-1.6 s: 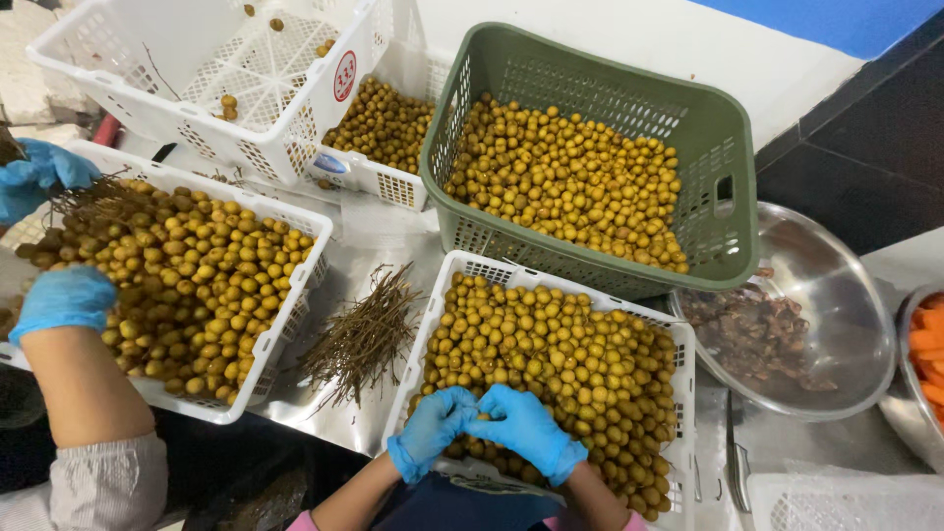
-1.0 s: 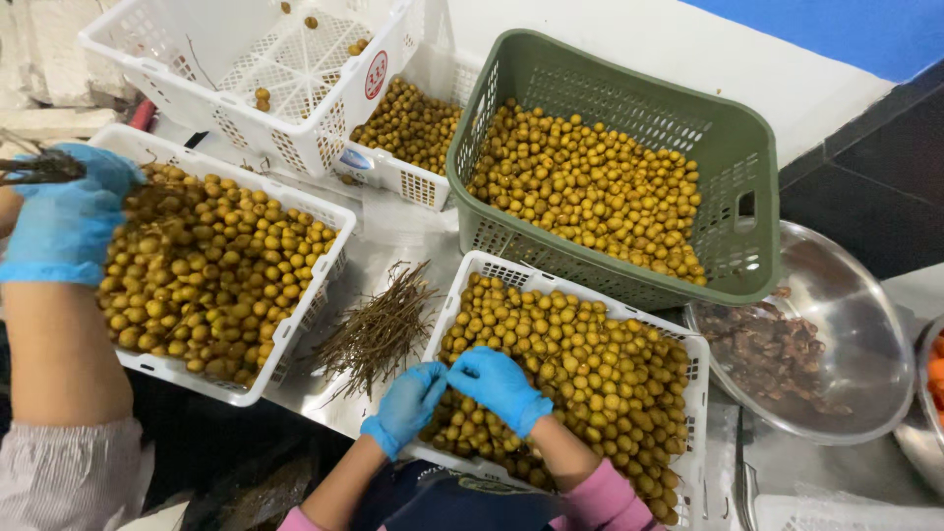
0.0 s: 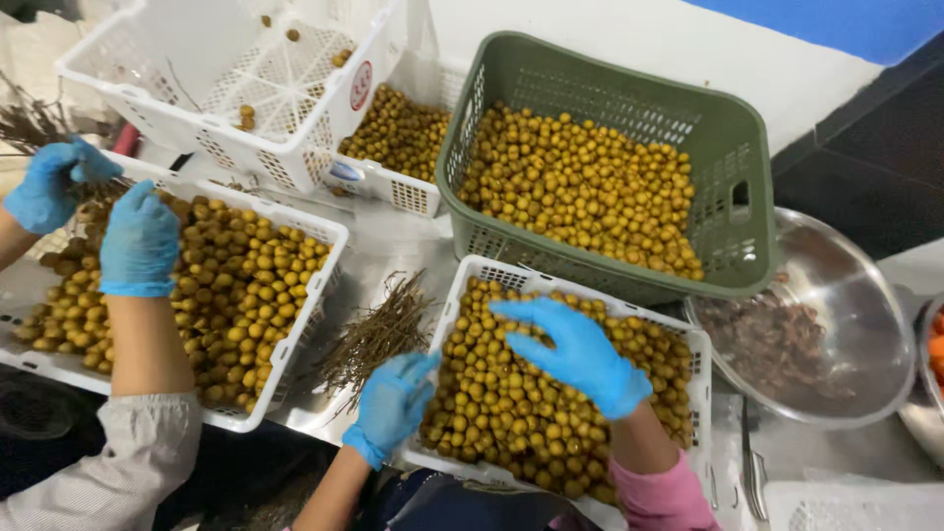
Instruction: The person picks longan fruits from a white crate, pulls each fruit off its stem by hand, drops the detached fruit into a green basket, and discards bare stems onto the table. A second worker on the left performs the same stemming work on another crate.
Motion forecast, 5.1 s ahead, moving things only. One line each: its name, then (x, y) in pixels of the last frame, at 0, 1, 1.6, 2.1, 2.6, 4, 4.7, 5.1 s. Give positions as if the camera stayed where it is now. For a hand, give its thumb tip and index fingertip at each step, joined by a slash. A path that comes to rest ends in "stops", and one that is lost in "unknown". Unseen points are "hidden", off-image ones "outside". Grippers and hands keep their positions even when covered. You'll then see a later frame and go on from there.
left hand: (428, 387)/(434, 358) (478, 428)/(498, 401) (500, 443)/(498, 411) (481, 448)/(498, 433) (464, 449)/(461, 441) (462, 440)/(465, 426) (478, 462)/(487, 411) (486, 451)/(493, 428)
right hand: (515, 346)/(502, 314) (513, 425)/(512, 407) (500, 378)/(500, 346) (530, 453)/(538, 448) (508, 452)/(498, 439) (481, 433)/(489, 424) (494, 446)/(504, 432) (490, 447)/(500, 428)

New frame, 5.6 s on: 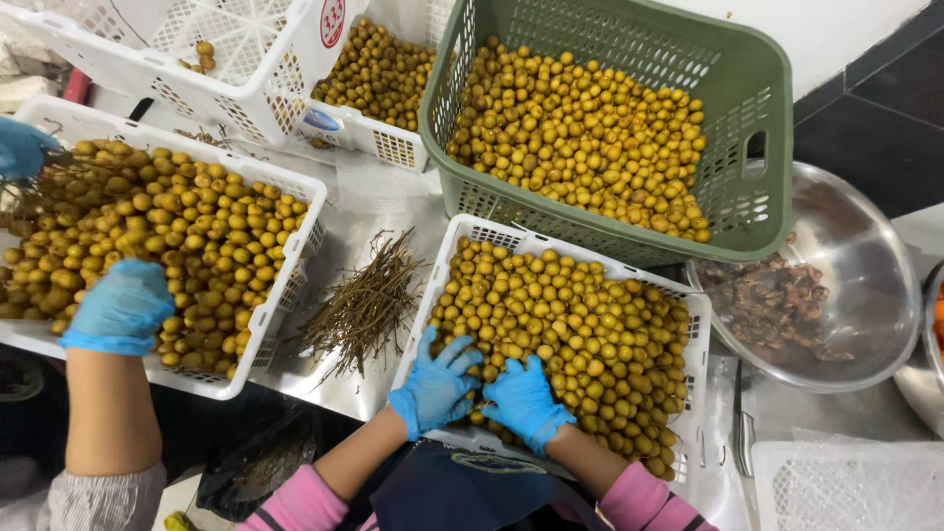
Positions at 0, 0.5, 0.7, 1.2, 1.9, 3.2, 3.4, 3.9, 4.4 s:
single longan fruit: hidden (455, 367) (458, 373) (392, 295) hidden hidden hidden hidden hidden
left hand: (467, 403)/(474, 387) (449, 380)/(459, 353) (450, 382)/(459, 353) (396, 302)/(390, 281) (436, 294)/(447, 274) (546, 427)/(544, 398) (544, 416)/(561, 393) (537, 426)/(558, 413) (531, 419)/(553, 411)
right hand: (484, 413)/(492, 399) (484, 400)/(488, 399) (480, 399)/(491, 400) (481, 392)/(494, 394) (500, 384)/(515, 392) (518, 368)/(531, 380) (509, 371)/(523, 382) (498, 372)/(515, 384) (489, 369)/(506, 378)

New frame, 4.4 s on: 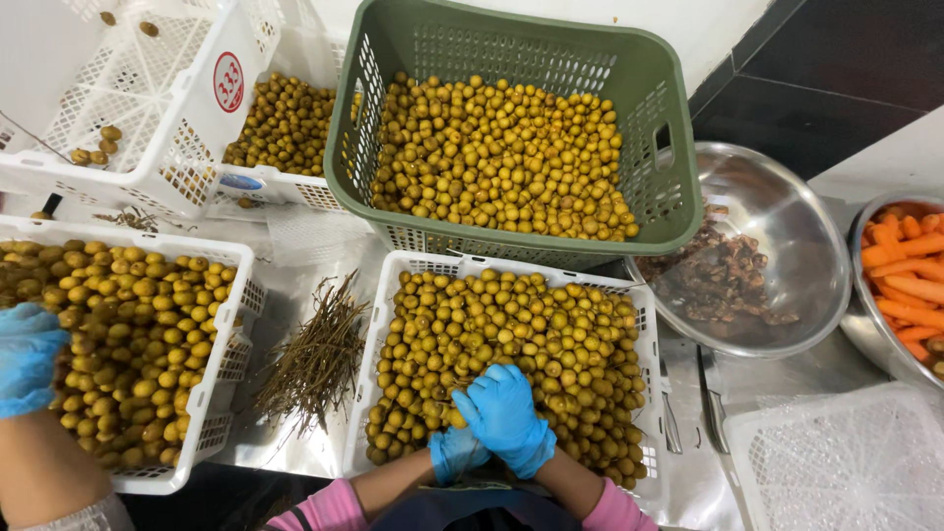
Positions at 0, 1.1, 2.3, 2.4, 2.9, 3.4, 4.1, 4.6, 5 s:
bunch of longan stems with fruit: hidden hidden (495, 382) (494, 374) (493, 352) (488, 345) (491, 356) (456, 345) (455, 343)
left hand: (512, 439)/(532, 426) (530, 446)/(547, 419) (491, 417)/(494, 356) (481, 418)/(481, 357) (497, 389)/(495, 368) (466, 354)/(467, 330) (493, 357)/(502, 327) (458, 320)/(470, 321) (446, 307)/(459, 312)
right hand: (455, 399)/(474, 405) (455, 397)/(477, 403) (511, 334)/(513, 344) (517, 327)/(517, 342) (542, 338)/(537, 295) (533, 320)/(530, 304) (502, 341)/(493, 335) (472, 369)/(472, 323) (477, 340)/(478, 314)

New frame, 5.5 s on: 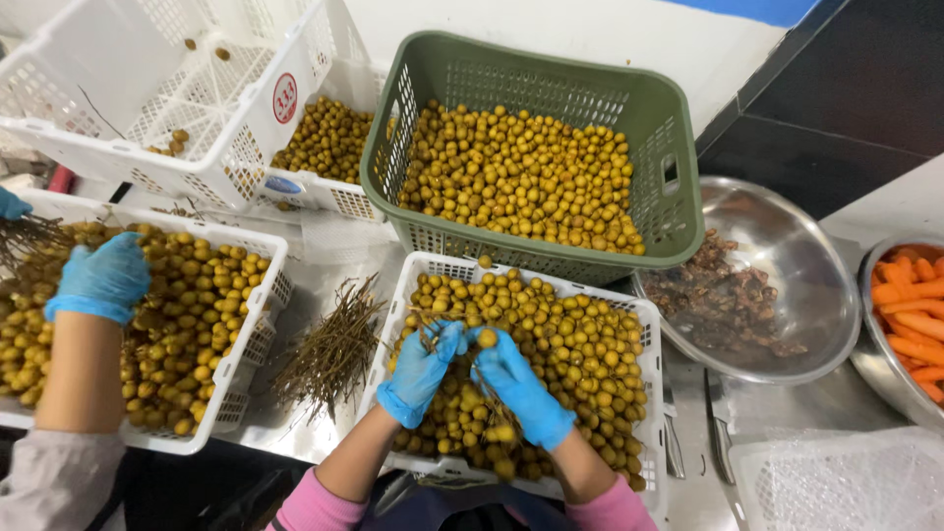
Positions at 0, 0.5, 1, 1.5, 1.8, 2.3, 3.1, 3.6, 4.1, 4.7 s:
bunch of longan stems with fruit: (465, 361) (459, 366) (460, 365) (451, 369) (450, 337) (442, 341) (465, 371) (468, 388) (475, 379) (444, 357)
left hand: (454, 330)/(461, 342) (460, 351)/(463, 369) (467, 362)/(466, 379) (426, 335)/(443, 347) (431, 302)/(452, 304) (415, 306)/(432, 308) (445, 352)/(456, 365) (443, 367)/(454, 379) (450, 377)/(457, 384) (417, 324)/(435, 339)
right hand: (486, 358)/(473, 344) (473, 344)/(469, 339) (485, 323)/(475, 326) (516, 360)/(485, 318) (497, 361)/(484, 309) (475, 388)/(477, 341) (488, 351)/(483, 340) (505, 332)/(498, 328) (529, 333)/(527, 335) (470, 370)/(460, 337)

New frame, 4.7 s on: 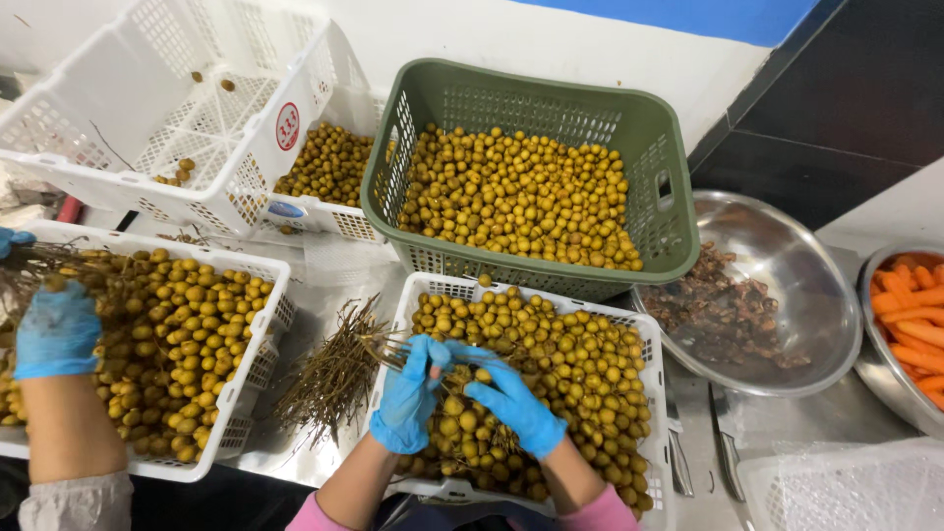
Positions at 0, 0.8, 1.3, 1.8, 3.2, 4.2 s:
bunch of longan stems with fruit: (447, 376) (457, 377) (463, 375) (449, 364) (462, 369) (461, 356)
left hand: (419, 343)/(437, 358) (446, 354)/(456, 365) (438, 357)/(450, 373) (430, 338)/(444, 353) (422, 337)/(436, 353) (420, 324)/(437, 336)
right hand: (473, 389)/(462, 355) (475, 380)/(467, 373) (503, 368)/(497, 345) (477, 367)/(481, 349) (509, 367)/(490, 354) (475, 386)/(468, 367)

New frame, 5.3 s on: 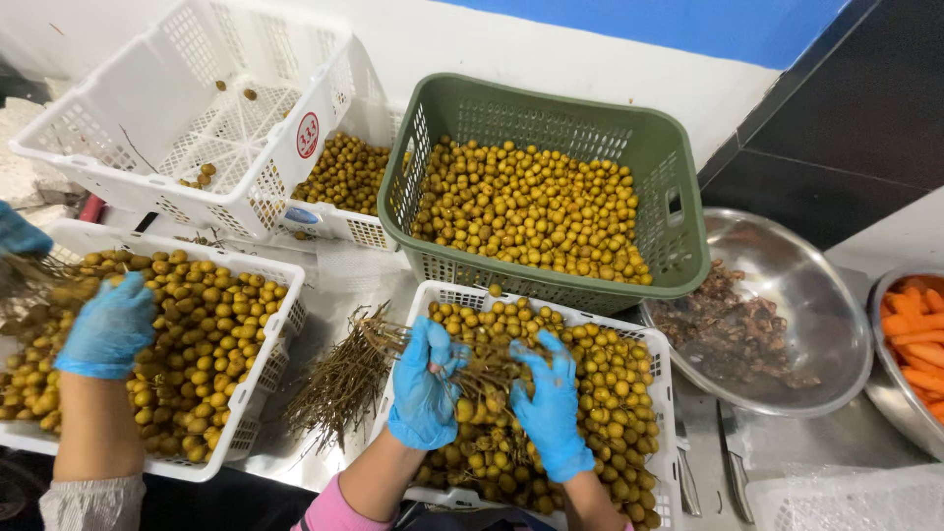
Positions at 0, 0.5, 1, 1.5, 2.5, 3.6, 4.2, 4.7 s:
bunch of longan stems with fruit: (465, 361) (454, 353) (454, 355) (460, 358) (470, 375) (477, 376) (422, 407) (474, 428)
left hand: (415, 322)/(432, 349) (428, 316)/(442, 326) (410, 306)/(425, 321) (424, 308)/(436, 323) (439, 319)/(448, 335) (423, 333)/(437, 357) (429, 398)/(441, 388) (485, 405)/(488, 427)
right hand: (517, 389)/(512, 353) (472, 383)/(472, 356) (537, 372)/(528, 373) (486, 383)/(473, 369) (499, 392)/(494, 384) (528, 373)/(532, 351) (519, 432)/(517, 396) (487, 448)/(485, 398)

